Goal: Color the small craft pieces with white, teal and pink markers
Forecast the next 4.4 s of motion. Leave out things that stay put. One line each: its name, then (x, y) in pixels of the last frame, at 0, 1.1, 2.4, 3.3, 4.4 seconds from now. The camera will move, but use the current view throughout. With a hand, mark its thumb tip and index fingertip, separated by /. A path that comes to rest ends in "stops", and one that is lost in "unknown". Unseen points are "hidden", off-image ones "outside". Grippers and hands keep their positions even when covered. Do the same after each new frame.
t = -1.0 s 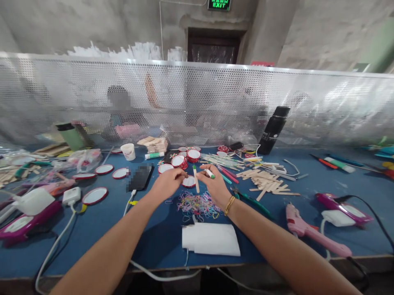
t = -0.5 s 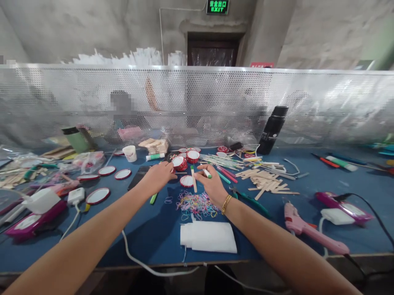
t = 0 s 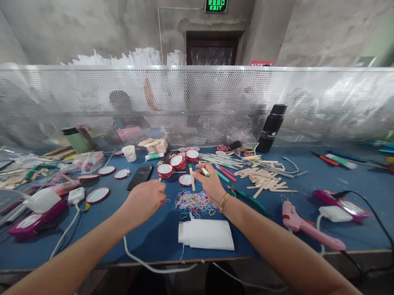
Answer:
left hand: (165, 199)/(161, 207) (163, 183)/(157, 184) (184, 183)/(183, 183) (192, 179)/(189, 190) (193, 182)/(190, 192)

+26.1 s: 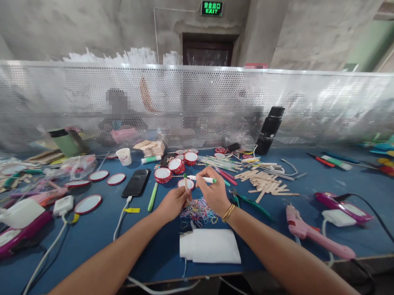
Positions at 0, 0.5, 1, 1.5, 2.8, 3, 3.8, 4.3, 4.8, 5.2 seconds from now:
right hand: (199, 176)/(199, 182) (199, 175)/(200, 182) (198, 176)/(199, 182) (198, 173)/(196, 170) (190, 181)/(196, 172) (188, 183)/(194, 173) (201, 174)/(203, 180) stops

